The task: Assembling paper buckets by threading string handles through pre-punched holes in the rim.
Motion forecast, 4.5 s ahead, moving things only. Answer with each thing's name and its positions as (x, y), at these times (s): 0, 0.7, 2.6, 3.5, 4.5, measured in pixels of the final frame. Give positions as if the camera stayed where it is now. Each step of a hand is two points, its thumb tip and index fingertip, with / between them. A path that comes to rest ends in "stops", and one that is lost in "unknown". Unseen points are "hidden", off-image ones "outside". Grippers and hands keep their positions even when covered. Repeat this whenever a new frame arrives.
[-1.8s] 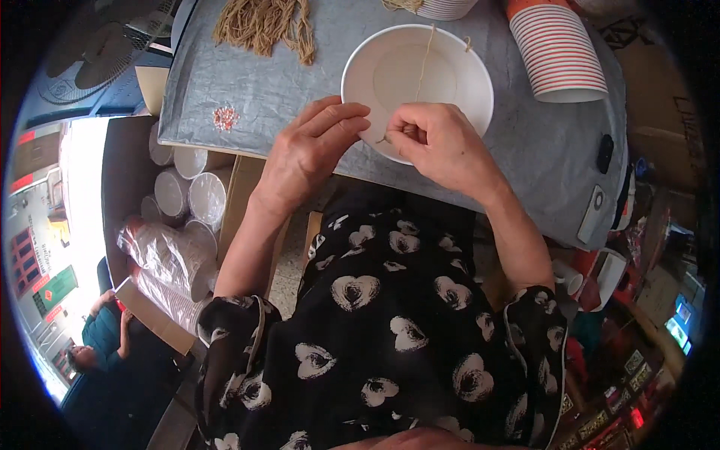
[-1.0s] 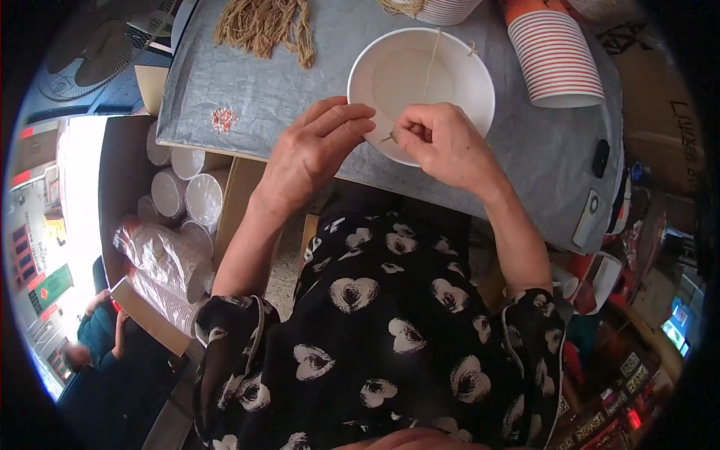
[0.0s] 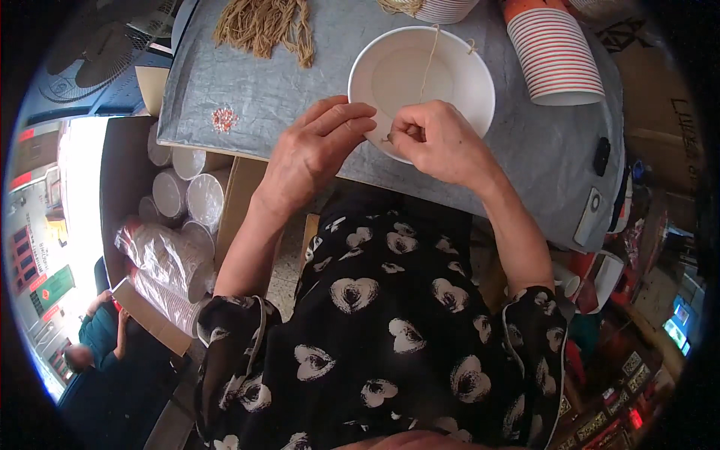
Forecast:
orange paper bucket with white inside: (421, 91) (435, 72) hidden hidden (430, 95)
twine string handle: (424, 82) (436, 69) (412, 95) (416, 94) (438, 94)
left hand: (354, 141)/(368, 123) (403, 120)/(399, 103) unknown
right hand: (400, 140)/(402, 143) (419, 107)/(416, 113) (403, 146)/(407, 150) (406, 148)/(411, 150) (429, 129)/(429, 132)

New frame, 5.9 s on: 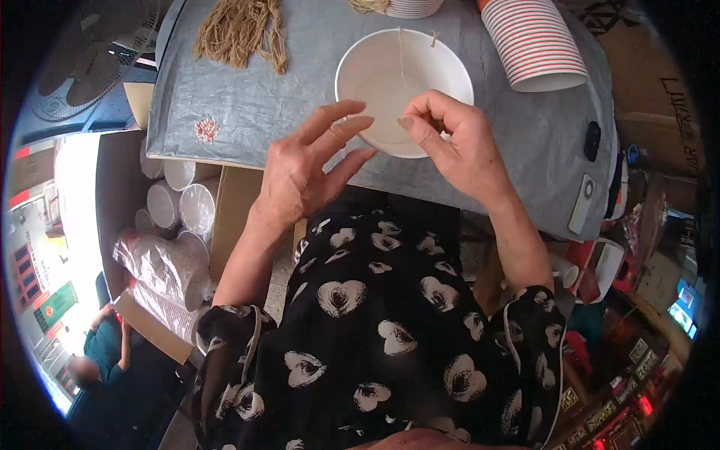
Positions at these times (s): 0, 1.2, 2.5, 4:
orange paper bucket with white inside: (404, 90) (387, 116) (398, 109) (388, 125)
twine string handle: (403, 77) (381, 113) (384, 107) (380, 122)
left hand: (360, 146)/(365, 127) (355, 187)/(358, 178) (373, 174)/(376, 161) (350, 195)/(364, 179)
right hand: (406, 122)/(407, 125) (396, 164)/(401, 162) (391, 155)/(395, 152) (386, 170)/(392, 168)

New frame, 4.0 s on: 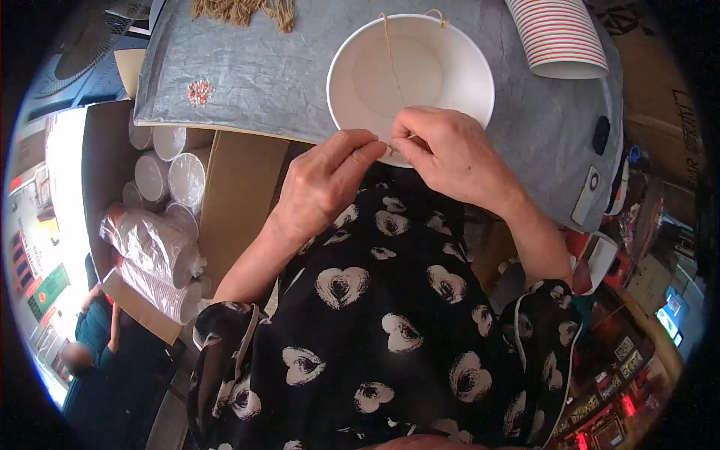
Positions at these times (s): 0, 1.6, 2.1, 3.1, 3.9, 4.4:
orange paper bucket with white inside: (409, 88) (445, 33) (448, 28) (474, 15) stops
twine string handle: (398, 85) (426, 53) (429, 40) (421, 62) (435, 65) (447, 75)
left hand: (359, 163)/(377, 146) (392, 103)/(388, 98) (403, 92)/(398, 81) (438, 115)/(434, 106) (432, 54)/(415, 60) (479, 9)/(491, 40)
right hand: (402, 137)/(408, 135) (435, 100)/(418, 80) (431, 97)/(416, 78) (446, 97)/(440, 97) (470, 64)/(473, 63) (472, 98)/(487, 96)

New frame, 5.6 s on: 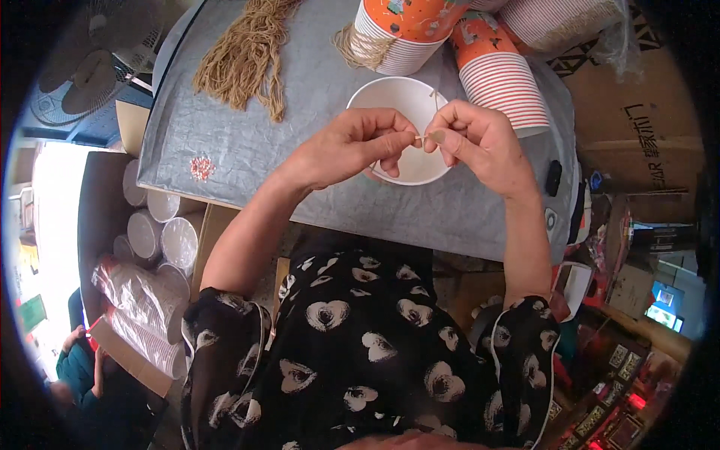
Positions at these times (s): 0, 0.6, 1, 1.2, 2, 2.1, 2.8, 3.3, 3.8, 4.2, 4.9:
twine string handle: (419, 141) (423, 127) (421, 129) (415, 129) (413, 130) (409, 130) (407, 134) stops
left hand: (410, 137)/(414, 149) (409, 130)/(401, 128) (402, 129)/(403, 137) (403, 139)/(404, 140) (402, 138)/(402, 129) (402, 137)/(401, 128) (396, 130)/(392, 127) (399, 136)/(397, 127) (400, 139)/(399, 133) stops
right hand: (438, 134)/(434, 136) (437, 123)/(437, 124) (436, 125)/(434, 128) (432, 121)/(428, 123) (416, 122)/(414, 131) (413, 124)/(412, 133) (422, 141)/(420, 131) (417, 142)/(418, 135) (415, 143)/(416, 138) (413, 145)/(414, 140) (415, 146)/(412, 142)

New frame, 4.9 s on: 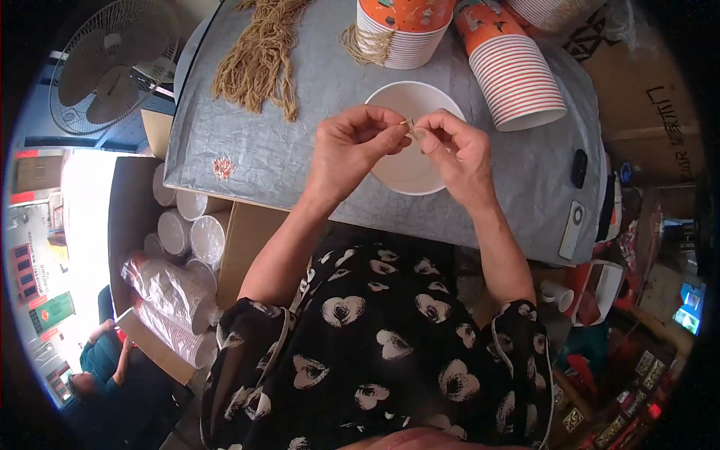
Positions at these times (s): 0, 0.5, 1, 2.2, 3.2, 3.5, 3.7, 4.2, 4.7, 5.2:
twine string handle: (411, 128) (417, 130) (417, 132) (418, 148) (420, 140) (419, 138) (419, 137) (424, 132) (431, 148) (495, 147)
left hand: (402, 128)/(401, 124) (411, 135)/(411, 129) (412, 139)/(412, 131) (413, 150)/(407, 147) (413, 143)/(406, 136) (406, 139)/(406, 127) (405, 142)/(407, 117) (406, 146)/(410, 114) (423, 146)/(423, 149) (397, 195)/(401, 190)
right hand: (419, 136)/(417, 132) (425, 132)/(420, 134) (424, 130)/(422, 135) (424, 146)/(424, 146) (427, 135)/(424, 136) (431, 131)/(426, 131) (433, 129)/(428, 130) (438, 121)/(433, 123) (440, 150)/(442, 149) (525, 145)/(521, 138)

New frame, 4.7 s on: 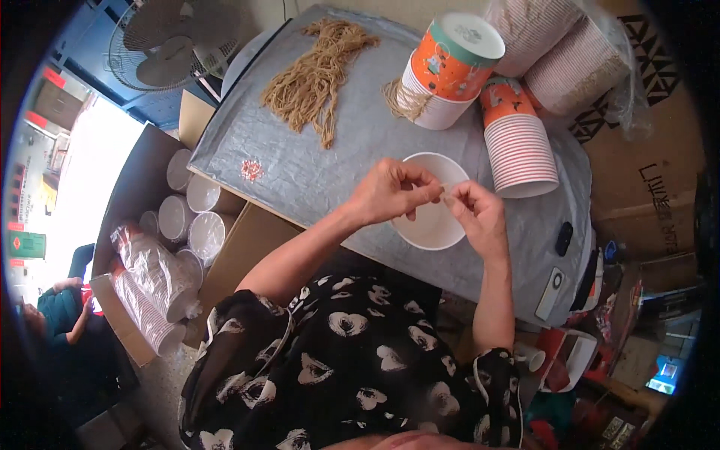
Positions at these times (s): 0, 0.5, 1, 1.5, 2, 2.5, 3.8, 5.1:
orange paper bucket with white inside: (430, 202) (430, 202) (452, 254) (437, 191) (463, 163) (553, 81) (458, 52) (456, 59)
twine string handle: (443, 195) (493, 205) (488, 221) (452, 189) (404, 153) (472, 107) (412, 94) (413, 97)
left hand: (438, 191)/(436, 195) (407, 229)/(411, 226) (422, 275)/(429, 266) (370, 178)/(379, 179) (414, 205)/(419, 193) (369, 28)/(375, 9) (390, 62)/(375, 53) (432, 104)/(424, 95)
right hand: (450, 198)/(451, 198) (518, 206)/(516, 201) (531, 187)/(527, 184) (522, 175)/(512, 144) (508, 211)/(501, 172) (588, 124)/(597, 83) (458, 35)/(478, 5) (449, 43)/(470, 13)

